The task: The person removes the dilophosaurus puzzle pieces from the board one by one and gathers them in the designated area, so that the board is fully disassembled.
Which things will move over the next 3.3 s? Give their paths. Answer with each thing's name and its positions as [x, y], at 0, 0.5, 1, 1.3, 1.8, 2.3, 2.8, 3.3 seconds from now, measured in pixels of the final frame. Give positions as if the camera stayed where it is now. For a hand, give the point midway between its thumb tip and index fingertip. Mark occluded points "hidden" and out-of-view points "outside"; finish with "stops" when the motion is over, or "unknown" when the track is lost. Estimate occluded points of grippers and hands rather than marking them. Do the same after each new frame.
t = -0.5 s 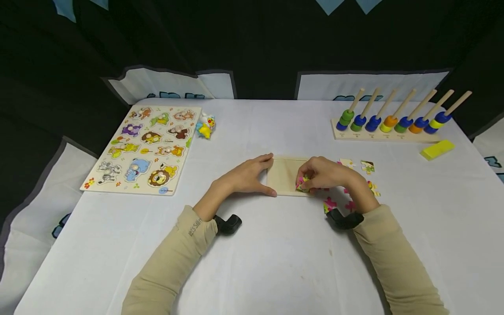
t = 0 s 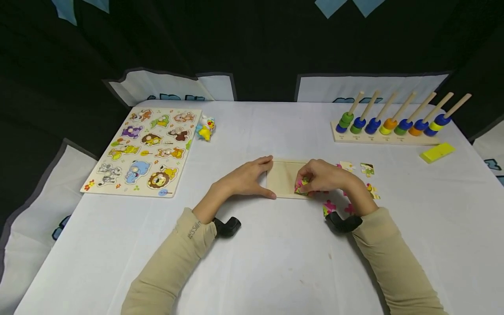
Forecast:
pink and green jigsaw piece: [302, 185] [299, 184] [298, 182] [306, 174] [330, 176] [364, 188] [379, 211] hidden
right hand: [293, 190] [290, 190] [289, 183] [296, 174] [319, 174] [351, 186] [369, 207] unknown

